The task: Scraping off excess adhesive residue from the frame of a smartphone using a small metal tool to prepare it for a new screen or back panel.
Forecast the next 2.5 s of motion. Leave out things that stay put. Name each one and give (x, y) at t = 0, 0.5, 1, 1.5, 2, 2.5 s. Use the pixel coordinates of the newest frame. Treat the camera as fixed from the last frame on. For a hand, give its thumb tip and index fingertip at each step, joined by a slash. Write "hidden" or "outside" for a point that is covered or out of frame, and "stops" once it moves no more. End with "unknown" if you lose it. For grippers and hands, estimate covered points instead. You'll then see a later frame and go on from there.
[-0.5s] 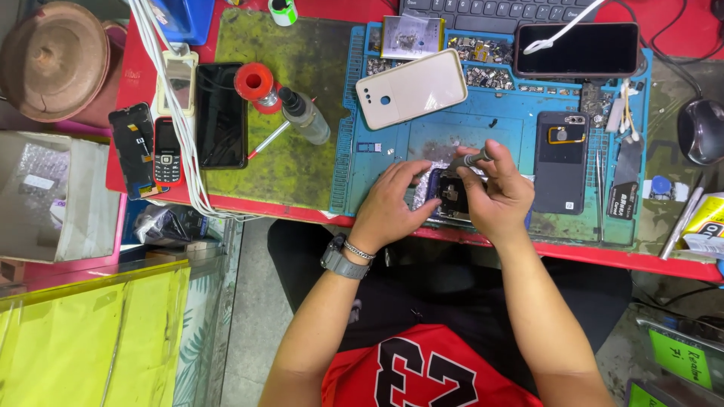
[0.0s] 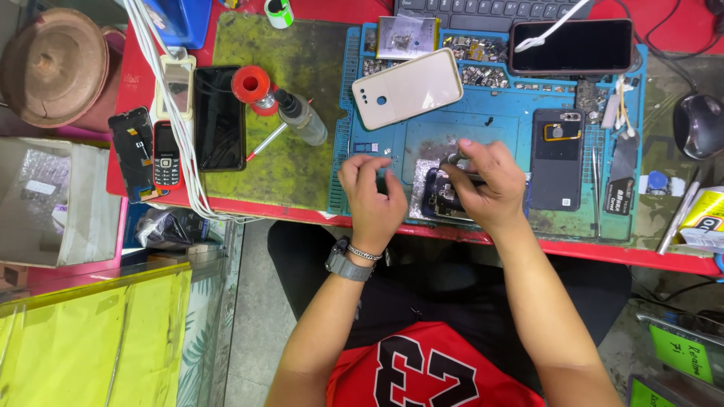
small metal screwdriver: (457, 162) (456, 166) (446, 168) (442, 167) (445, 166) (438, 172)
left hand: (388, 173)/(391, 165) (397, 163)/(394, 162) (392, 162)/(393, 163) (420, 175)/(422, 166) (421, 182)/(426, 166) (422, 185)/(425, 167)
right hand: (443, 169)/(455, 147) (445, 169)/(450, 149) (442, 169)/(440, 151) (438, 170)/(440, 150) (440, 174)/(461, 144) (433, 179)/(445, 155)

